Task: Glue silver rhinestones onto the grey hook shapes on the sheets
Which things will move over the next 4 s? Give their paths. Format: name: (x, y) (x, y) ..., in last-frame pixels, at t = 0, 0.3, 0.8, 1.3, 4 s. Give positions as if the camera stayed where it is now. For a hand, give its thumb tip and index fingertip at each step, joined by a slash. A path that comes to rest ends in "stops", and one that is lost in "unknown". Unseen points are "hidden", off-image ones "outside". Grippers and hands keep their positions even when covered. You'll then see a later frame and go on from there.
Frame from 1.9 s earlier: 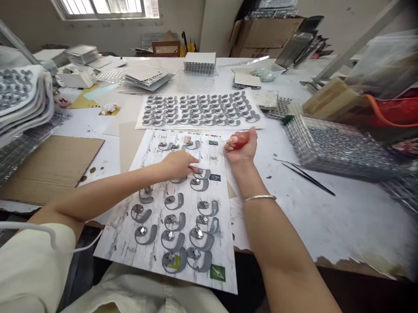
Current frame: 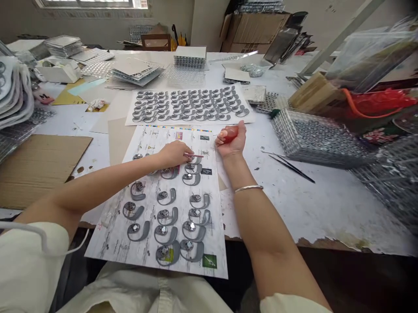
red glue squeeze bottle: (230, 134) (230, 133) (230, 133) (229, 134) (157, 131)
pink tweezers: (194, 156) (189, 165) (168, 159) (163, 177) (101, 193)
grey hook shape with rhinestone: (194, 160) (192, 170) (192, 165) stops
grey hook shape with rhinestone: (150, 172) hidden hidden hidden (137, 167)
left hand: (189, 159)/(192, 156) (188, 167)/(191, 168) (170, 164)/(172, 160) (161, 176)/(165, 175) (121, 178)/(130, 172)
right hand: (251, 116)/(230, 130) (249, 116)/(230, 130) (246, 116)/(229, 129) (243, 117)/(229, 131) (149, 120)/(159, 132)

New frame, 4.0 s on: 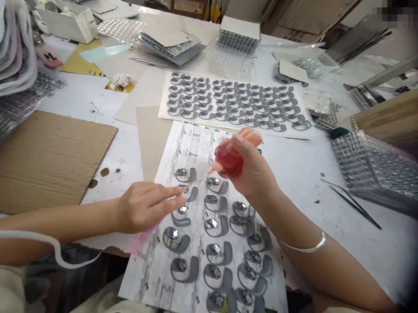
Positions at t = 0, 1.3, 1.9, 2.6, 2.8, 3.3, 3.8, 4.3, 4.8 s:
red glue squeeze bottle: (235, 151) (204, 171) (205, 171) (207, 172) (207, 171) (209, 171) (211, 170) (208, 171) (211, 173)
pink tweezers: (148, 233) (154, 242) stops
right hand: (233, 134)/(231, 150) (191, 171)/(193, 178) (191, 171)/(193, 178) (193, 171)/(194, 179) (192, 171)/(193, 179) (194, 171)/(194, 178) (198, 168)/(200, 172) (194, 170)/(195, 179) (196, 172)/(198, 180)

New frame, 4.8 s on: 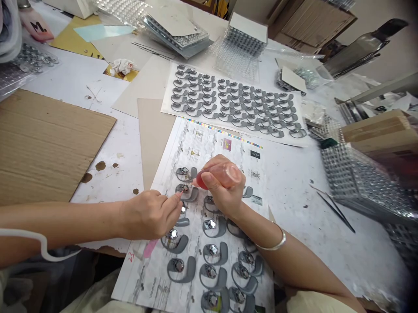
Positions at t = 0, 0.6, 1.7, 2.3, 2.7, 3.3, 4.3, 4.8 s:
red glue squeeze bottle: (219, 176) (220, 182) (223, 182) (221, 187) (219, 187) (219, 186) (254, 149) (292, 181)
pink tweezers: (153, 243) (151, 238) (147, 216) (147, 210) (147, 209) (146, 209) (146, 211) (193, 249)
left hand: (176, 206)/(181, 203) (176, 203)/(179, 203) (171, 196)/(178, 199) (172, 197)/(176, 199) (173, 196)/(176, 199) (171, 197)/(176, 197) (176, 199)/(182, 200) (216, 221)/(222, 219)
right hand: (203, 173)/(204, 181) (200, 181)/(205, 187) (203, 179)/(207, 182) (200, 185)/(204, 189) (199, 186)/(201, 189) (199, 186)/(203, 191) (285, 127)/(254, 142) (295, 166)/(282, 170)

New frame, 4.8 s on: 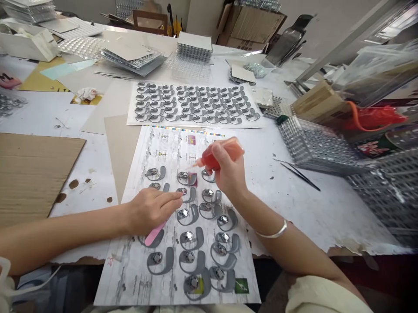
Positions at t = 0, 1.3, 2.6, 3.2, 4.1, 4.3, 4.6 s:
red glue squeeze bottle: (221, 154) (199, 174) (204, 173) (205, 173) (206, 180) stops
pink tweezers: (157, 230) (155, 240) (155, 237) (155, 236) (154, 233) stops
right hand: (214, 140)/(217, 147) (184, 173)/(187, 181) (190, 171)/(193, 176) (189, 172)/(192, 179) (189, 180)/(194, 181) stops

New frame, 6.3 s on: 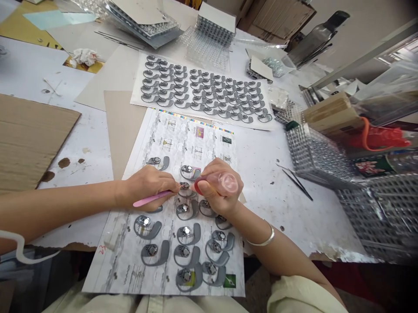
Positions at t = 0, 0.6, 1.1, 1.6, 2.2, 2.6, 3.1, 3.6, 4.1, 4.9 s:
red glue squeeze bottle: (218, 183) (221, 176) (245, 143) (226, 152) (218, 154) (218, 154) (217, 155) (219, 154) (220, 154) (222, 162)
pink tweezers: (154, 197) (154, 198) (166, 182) (168, 202) (167, 209) (167, 208) (167, 207) (167, 207) (167, 206) (167, 202)
left hand: (175, 191)/(177, 194) (174, 191)/(178, 193) (185, 178)/(190, 178) (184, 179)/(187, 181) (185, 181)/(187, 181) (184, 182)/(186, 181) (184, 182)/(186, 181) (185, 183)/(186, 182) (185, 181)/(187, 181) (181, 180)/(185, 181)
right hand: (199, 181)/(203, 185) (203, 172)/(208, 181) (244, 129)/(240, 147) (216, 144)/(214, 157) (205, 149)/(206, 156) (206, 149)/(206, 158) (206, 149)/(207, 157) (207, 148)/(207, 157) (207, 148)/(207, 159) (205, 156)/(209, 165)

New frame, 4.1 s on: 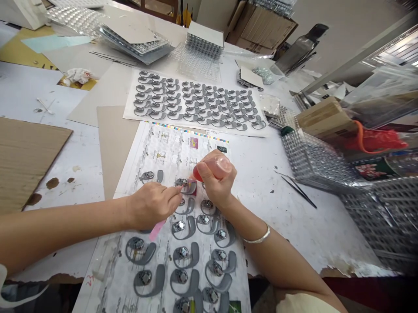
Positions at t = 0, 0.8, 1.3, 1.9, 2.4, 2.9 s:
red glue squeeze bottle: (212, 168) (214, 177) (215, 179) (213, 181) stops
pink tweezers: (159, 226) (159, 221) (159, 213) (159, 201) (156, 189) (155, 182)
left hand: (178, 197)/(180, 197) (174, 196)/(178, 197) (173, 194)/(175, 194) (175, 191)/(178, 192) (174, 187)/(177, 189) (176, 185)/(176, 187)
right hand: (199, 163)/(200, 173) (196, 171)/(201, 180) (195, 175)/(201, 180) stops

